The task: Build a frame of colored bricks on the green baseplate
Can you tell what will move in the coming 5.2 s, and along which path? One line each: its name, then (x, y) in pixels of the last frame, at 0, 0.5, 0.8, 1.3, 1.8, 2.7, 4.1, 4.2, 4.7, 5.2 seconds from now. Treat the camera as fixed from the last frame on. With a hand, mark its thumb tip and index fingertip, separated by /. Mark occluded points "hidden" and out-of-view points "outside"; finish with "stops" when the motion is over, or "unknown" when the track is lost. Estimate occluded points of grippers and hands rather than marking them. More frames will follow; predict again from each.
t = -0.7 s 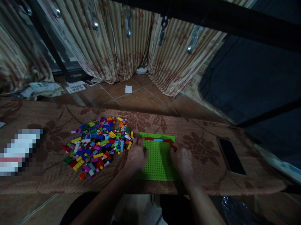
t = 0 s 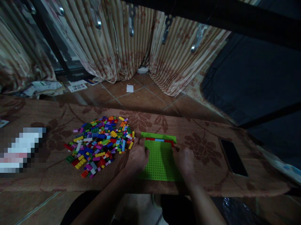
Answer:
long red brick: (174, 146) (173, 145) (174, 145) (174, 145) (174, 146) (172, 145) (172, 146) (173, 146) (178, 145) (148, 144)
left hand: (146, 150)/(145, 139) (145, 150)/(144, 139) (145, 150)/(143, 139) (145, 150)/(143, 139) (145, 150)/(144, 139) (145, 150)/(143, 140) (144, 151)/(144, 140) (144, 150)/(144, 140) (144, 149)/(143, 139) (140, 148)/(142, 144)
right hand: (175, 148)/(172, 146) (174, 148)/(171, 147) (175, 147)/(173, 147) (176, 148)/(174, 148) (175, 148)/(173, 149) (174, 148)/(172, 148) (175, 148)/(173, 152) (175, 148)/(173, 152) (178, 146)/(177, 148) (149, 147)/(148, 147)

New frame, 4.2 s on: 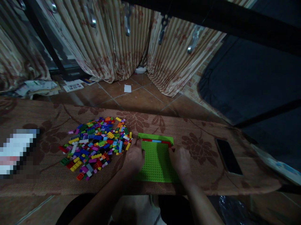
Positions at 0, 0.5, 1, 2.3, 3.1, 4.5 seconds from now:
long red brick: (170, 146) (175, 145) (144, 145) (141, 144) (142, 144) (145, 147)
left hand: (142, 151)/(141, 140) (141, 150)/(141, 140) (137, 149)/(140, 145) (137, 150)/(141, 151) (141, 149)/(142, 147) (144, 149)/(143, 149)
right hand: (172, 148)/(170, 152) (175, 147)/(174, 149) (146, 148)/(146, 147) (143, 146)/(142, 146) (153, 141)/(151, 141) (158, 141)/(155, 140)

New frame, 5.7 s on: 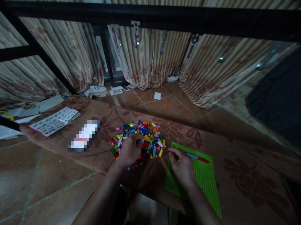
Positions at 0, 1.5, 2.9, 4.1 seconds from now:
light blue brick: (154, 151) (171, 151) (177, 153) (177, 155)
left hand: (139, 141)/(145, 138) (169, 150)/(173, 154) (169, 169)/(172, 161) (170, 168)/(171, 159)
right hand: (171, 153)/(167, 151) (172, 150)/(170, 147) (177, 153)/(177, 154) (181, 153)/(180, 152)

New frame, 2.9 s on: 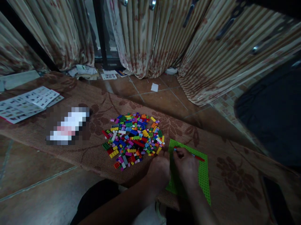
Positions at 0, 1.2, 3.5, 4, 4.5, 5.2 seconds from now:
long red brick: (106, 134) (106, 134) (106, 134) (97, 137) (187, 160) (210, 166)
right hand: (176, 151)/(175, 152) (182, 152)/(179, 150) (130, 136)/(127, 135) (96, 138)/(99, 140) (188, 160)/(182, 157) (212, 168)/(208, 164)

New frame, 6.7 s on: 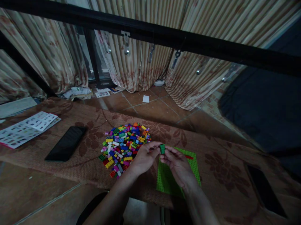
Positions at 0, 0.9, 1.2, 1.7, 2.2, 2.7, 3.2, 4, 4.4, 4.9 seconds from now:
long red brick: (137, 152) (137, 152) (137, 152) (137, 152) (137, 152) (137, 152) (137, 152) (158, 152) (198, 163) (195, 163)
dark green brick: (162, 149) (181, 160) (178, 159) (197, 160) (195, 162) (194, 163) (147, 166) (140, 164) stops
left hand: (161, 150)/(165, 146) (166, 158)/(168, 157) (163, 160)/(164, 156) (164, 161)/(164, 155) (165, 162)/(164, 154) (164, 162)/(165, 155) (194, 198)/(197, 195) (178, 187)/(182, 181) (184, 196)/(187, 193) (184, 190)/(187, 186)
right hand: (165, 150)/(163, 147) (185, 164)/(180, 159) (182, 163)/(178, 158) (200, 164)/(198, 162) (197, 166)/(197, 165) (195, 165)/(196, 163) (150, 166)/(148, 163) (158, 155)/(160, 153) (200, 166)/(198, 162) (196, 166)/(194, 166)

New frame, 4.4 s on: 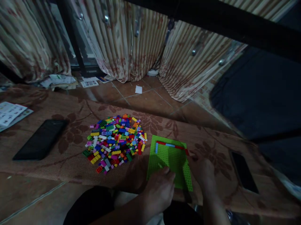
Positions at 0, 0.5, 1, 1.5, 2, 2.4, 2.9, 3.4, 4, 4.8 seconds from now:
left hand: (172, 185)/(176, 182) (172, 180)/(176, 175) (171, 181)/(175, 176) (169, 182)/(174, 177) stops
right hand: (189, 156)/(188, 152) (185, 156)/(184, 156) (185, 153)/(184, 155) (183, 153)/(183, 155) (183, 152)/(183, 156) (183, 152)/(183, 155) (183, 152)/(182, 155) (183, 152)/(182, 155) (186, 155)/(184, 156) (188, 155)/(188, 158)

